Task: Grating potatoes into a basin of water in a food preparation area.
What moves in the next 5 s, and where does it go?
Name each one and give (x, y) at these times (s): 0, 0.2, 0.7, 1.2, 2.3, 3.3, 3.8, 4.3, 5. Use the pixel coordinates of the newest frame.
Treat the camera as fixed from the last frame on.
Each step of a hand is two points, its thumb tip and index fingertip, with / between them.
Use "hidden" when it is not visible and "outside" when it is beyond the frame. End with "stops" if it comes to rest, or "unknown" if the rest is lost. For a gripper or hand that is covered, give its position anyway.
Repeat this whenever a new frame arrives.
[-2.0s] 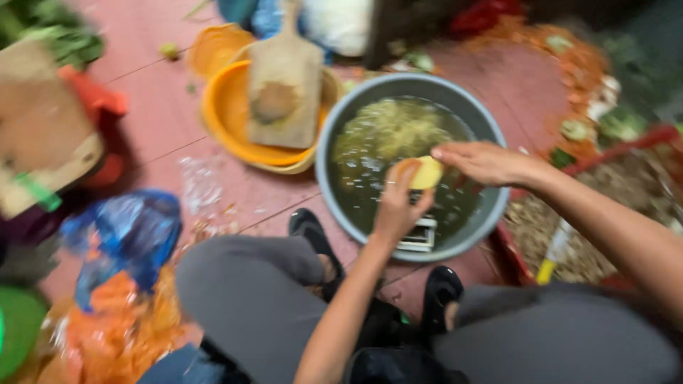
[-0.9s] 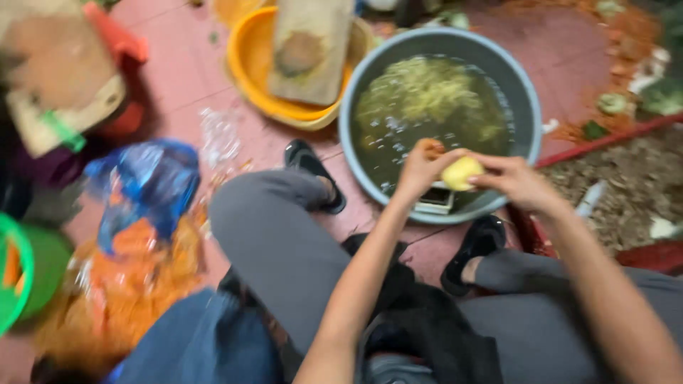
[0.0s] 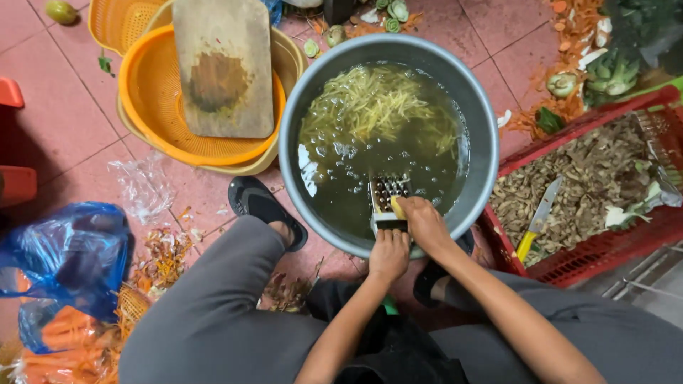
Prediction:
peeled yellow potato: (399, 206) (393, 202) (399, 201) (383, 142) (393, 204) (377, 169) (387, 203) (374, 151) (389, 180)
left hand: (403, 245)/(400, 241) (403, 248)/(400, 245) (417, 257)/(401, 241) (401, 246)/(398, 242) (401, 241)/(398, 238) stops
right hand: (409, 212)/(399, 200) (406, 213)/(393, 196) (413, 215)/(404, 196) (394, 143)/(386, 138) (408, 218)/(399, 201) (386, 177)/(382, 165) (403, 210)/(394, 198) (383, 151)/(380, 147) (395, 147)/(391, 139)

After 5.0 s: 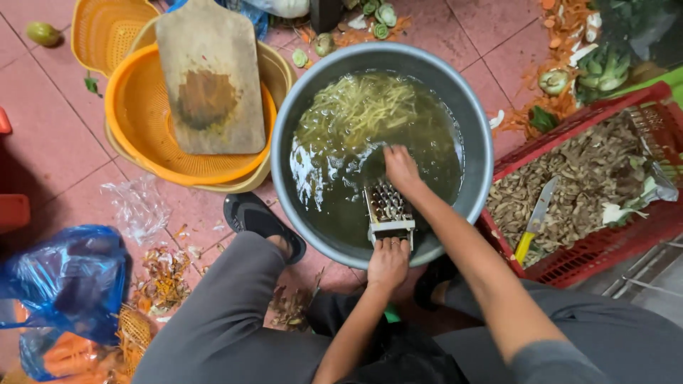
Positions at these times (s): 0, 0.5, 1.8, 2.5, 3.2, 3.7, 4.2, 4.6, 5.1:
peeled yellow potato: (388, 194) (401, 218) (384, 159) (377, 164) (380, 179) (409, 208) (406, 211) stops
left hand: (402, 253)/(400, 251) (411, 255)/(404, 251) (402, 251)/(400, 249) (416, 257)/(403, 250) (424, 259)/(408, 250) (417, 248)/(411, 244) (417, 248)/(410, 247) (410, 243)/(410, 239) (412, 243)/(409, 242)
right hand: (392, 159)/(388, 151) (415, 230)/(408, 218) (395, 160)/(392, 159) (385, 164)/(383, 158) (391, 187)/(386, 173) (422, 209)/(419, 205) (410, 153)/(406, 147) (416, 215)/(411, 211) (389, 158)/(387, 155)

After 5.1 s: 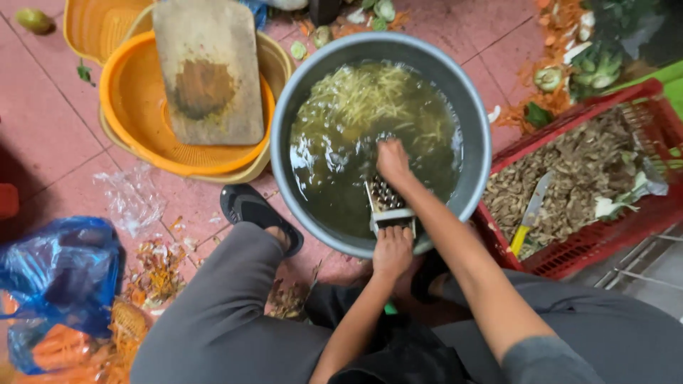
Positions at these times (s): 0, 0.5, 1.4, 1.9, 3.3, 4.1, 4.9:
peeled yellow potato: (396, 206) (393, 204) (399, 201) hidden (407, 204) (395, 129) (408, 198)
right hand: (383, 154)/(381, 151) (404, 208)/(402, 202) (409, 203)/(410, 200) (391, 145)/(389, 141) (415, 207)/(415, 204) (406, 132)/(403, 128) (411, 205)/(408, 188)

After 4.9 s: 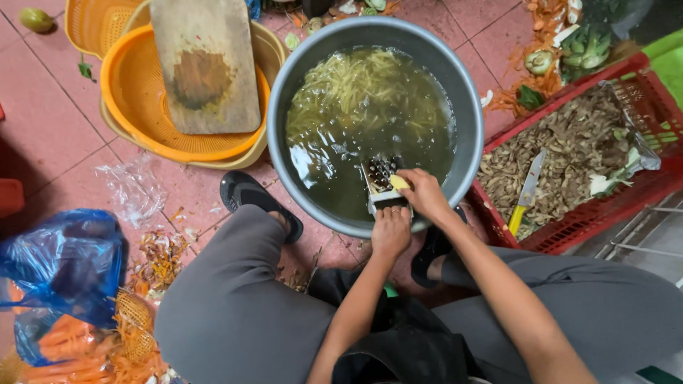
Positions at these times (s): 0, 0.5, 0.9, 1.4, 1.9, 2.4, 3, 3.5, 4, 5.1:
peeled yellow potato: (399, 182) (396, 183) (393, 186) (380, 165) (379, 138) (389, 164) (382, 165) (376, 164) (375, 141) hidden
right hand: (402, 188)/(399, 172) (400, 194)/(398, 177) (396, 191)/(390, 175) (385, 171)/(376, 157) (388, 135)/(380, 130) (388, 169)/(392, 161) (387, 175)/(389, 167) (390, 175)/(379, 164) (384, 140)/(381, 133) (399, 181)/(397, 178)

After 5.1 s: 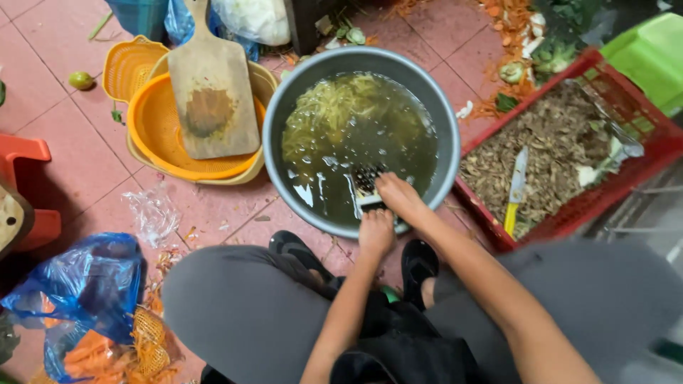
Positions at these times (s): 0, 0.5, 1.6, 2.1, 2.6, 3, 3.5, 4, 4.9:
peeled yellow potato: hidden hidden (361, 165) (367, 181) (372, 198) (352, 177) (359, 188) (363, 193) (369, 202)
left hand: (391, 225)/(387, 218) (388, 232)/(386, 228) stops
right hand: (384, 191)/(382, 189) (372, 173)/(365, 167) (364, 167)/(361, 162) (370, 176)/(363, 171) (376, 198)/(370, 194) (359, 176)/(356, 175) (368, 188)/(364, 185) (368, 192)/(367, 193) (373, 201)/(367, 198)

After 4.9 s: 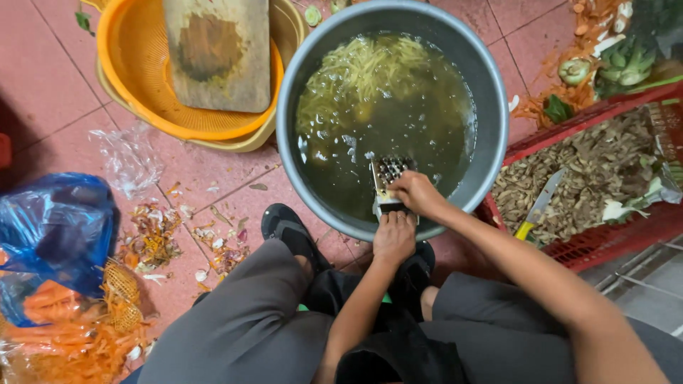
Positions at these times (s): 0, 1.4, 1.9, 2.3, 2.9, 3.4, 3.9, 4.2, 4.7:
peeled yellow potato: (365, 111) (365, 111) (365, 111) (365, 111) (365, 111) (365, 111) (365, 111) (341, 126) (410, 183)
right hand: (396, 193)/(390, 188) (394, 174)/(388, 173) (385, 152)/(379, 151) (383, 142)/(377, 141) (381, 136)/(380, 134) (357, 114)/(370, 100) (355, 94)/(354, 96) (340, 145)/(342, 117) (398, 188)/(408, 169)

